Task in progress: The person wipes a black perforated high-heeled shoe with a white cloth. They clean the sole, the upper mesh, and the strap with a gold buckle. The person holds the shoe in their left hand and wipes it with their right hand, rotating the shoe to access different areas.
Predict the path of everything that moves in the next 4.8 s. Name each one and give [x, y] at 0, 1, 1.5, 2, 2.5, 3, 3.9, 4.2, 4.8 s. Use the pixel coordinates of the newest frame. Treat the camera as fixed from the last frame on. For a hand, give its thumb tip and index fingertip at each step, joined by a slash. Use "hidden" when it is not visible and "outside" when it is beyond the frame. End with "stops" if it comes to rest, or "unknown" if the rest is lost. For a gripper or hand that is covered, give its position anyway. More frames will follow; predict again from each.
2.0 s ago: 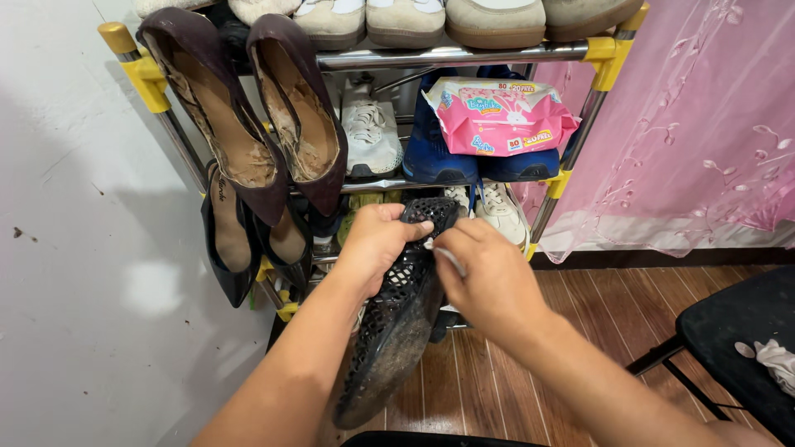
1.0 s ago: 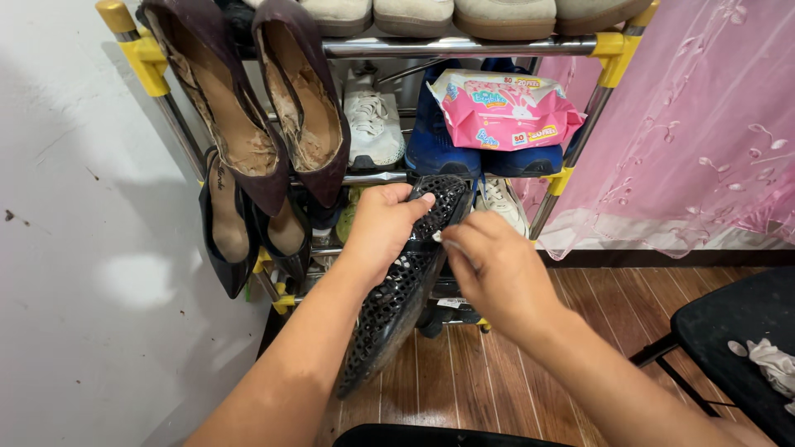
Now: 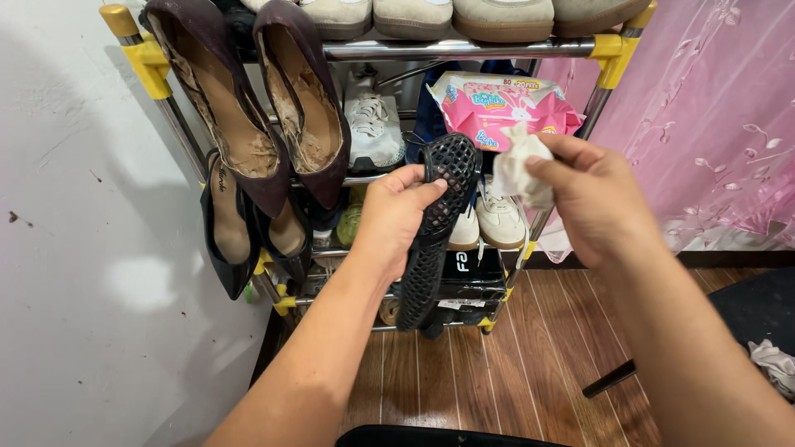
black perforated shoe with gold buckle: [434, 233] [441, 278] [444, 288] [443, 300] [438, 296] [430, 258] [432, 257] [440, 262] [432, 242]
crumpled white wipe: [522, 169] [448, 208] [453, 189] [452, 194] [446, 222] [493, 184] [446, 228] [445, 168] [481, 188]
left hand: [444, 182]/[449, 183] [433, 196]/[438, 187] [446, 207]/[451, 206] [442, 206]/[444, 200] [436, 214]/[437, 211] [425, 191]/[431, 196] [409, 169]/[418, 167] [418, 172]/[429, 169] [406, 165]/[421, 167]
right hand: [533, 160]/[528, 142] [455, 230]/[443, 202] [466, 191]/[460, 174] [462, 189]/[458, 181] [453, 227]/[456, 216] [500, 186]/[501, 174] [458, 232]/[455, 214] [458, 169]/[455, 143] [489, 181]/[487, 166]

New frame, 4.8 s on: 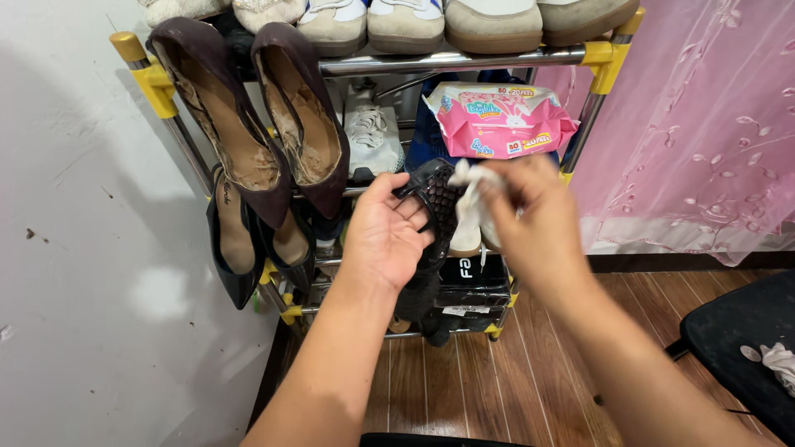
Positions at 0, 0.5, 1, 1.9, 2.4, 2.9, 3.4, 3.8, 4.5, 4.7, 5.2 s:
black perforated shoe with gold buckle: [430, 248] [403, 245] [426, 241] [444, 235] [443, 232] [430, 231] [425, 238] [429, 243] [435, 249] [433, 261] [435, 297]
crumpled white wipe: [475, 194] [441, 188] [451, 186] [507, 160] [496, 171] [474, 200] [463, 214] [462, 207] [471, 203] [458, 219] [469, 201]
left hand: [401, 174]/[417, 175] [424, 185]/[440, 188] [432, 183]/[445, 190] [453, 170]/[461, 178] [449, 177]/[455, 177] [438, 174]/[446, 179] [433, 182]/[435, 183] [432, 182]/[428, 193] [437, 198]/[443, 208] [440, 210]/[446, 208] [454, 216]/[461, 220]
right hand: [482, 187]/[480, 172] [454, 183]/[447, 167] [460, 183]/[459, 166] [514, 160]/[506, 152] [496, 166]/[493, 161] [470, 190]/[470, 181] [458, 205]/[459, 193] [463, 196]/[461, 190] [469, 196]/[468, 186] [456, 216]/[452, 198] [465, 190]/[470, 185]

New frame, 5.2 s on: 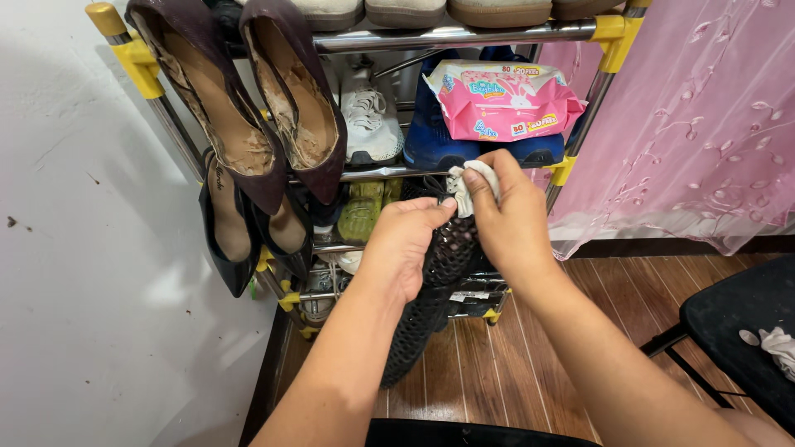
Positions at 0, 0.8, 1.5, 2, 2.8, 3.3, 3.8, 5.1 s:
black perforated shoe with gold buckle: [435, 286] [431, 261] [430, 264] [472, 253] [447, 228] [445, 223] [459, 236] [428, 214]
crumpled white wipe: [471, 186] [425, 229] [448, 254] [446, 253] [430, 180] [421, 147] [447, 175] [472, 171]
left hand: [455, 201]/[462, 206] [424, 180]/[431, 184] [445, 227]/[456, 232] [463, 218]/[468, 216] [436, 192]/[438, 181] [404, 168]/[400, 180] [431, 216]/[431, 158] [418, 219]/[400, 183]
right hand: [467, 174]/[472, 169] [440, 241]/[424, 224] [450, 227]/[457, 196] [455, 227]/[446, 229] [448, 221]/[459, 221] [447, 186]/[439, 181] [468, 170]/[468, 167] [510, 175]/[498, 152]

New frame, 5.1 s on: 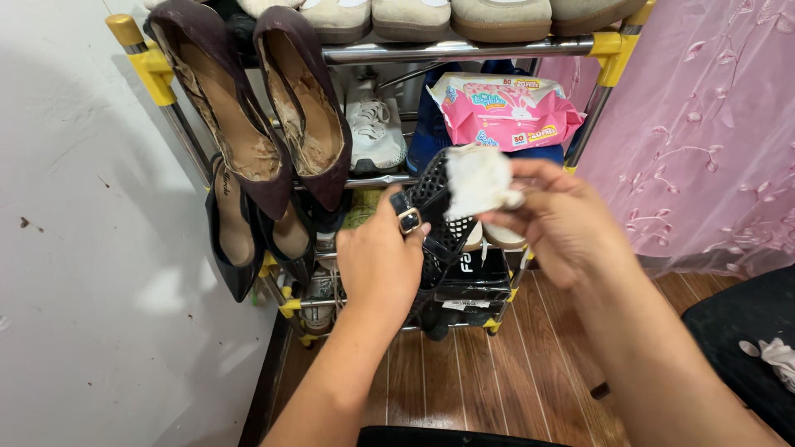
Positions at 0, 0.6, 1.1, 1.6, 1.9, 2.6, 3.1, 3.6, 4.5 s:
black perforated shoe with gold buckle: [435, 223] [437, 200] [443, 199] [440, 217] [444, 222] [452, 241] [459, 223] [463, 225] [474, 227]
crumpled white wipe: [478, 183] [482, 132] [481, 119] [482, 144] [508, 143] [470, 165] [441, 165] [413, 165] [432, 154]
left hand: [425, 228]/[407, 193] [435, 200]/[438, 147] [441, 177]/[441, 140] [443, 189]/[433, 160] [446, 199]/[439, 170] [464, 218]/[453, 158] [437, 201]/[416, 178] [436, 189]/[407, 202] [437, 169]/[422, 180]
right hand: [516, 187]/[504, 165] [507, 177]/[493, 139] [495, 178]/[477, 158] [492, 189]/[475, 172] [527, 161]/[513, 150] [477, 174]/[478, 162] [491, 177]/[511, 153] [425, 269]/[504, 171] [474, 210]/[465, 177]

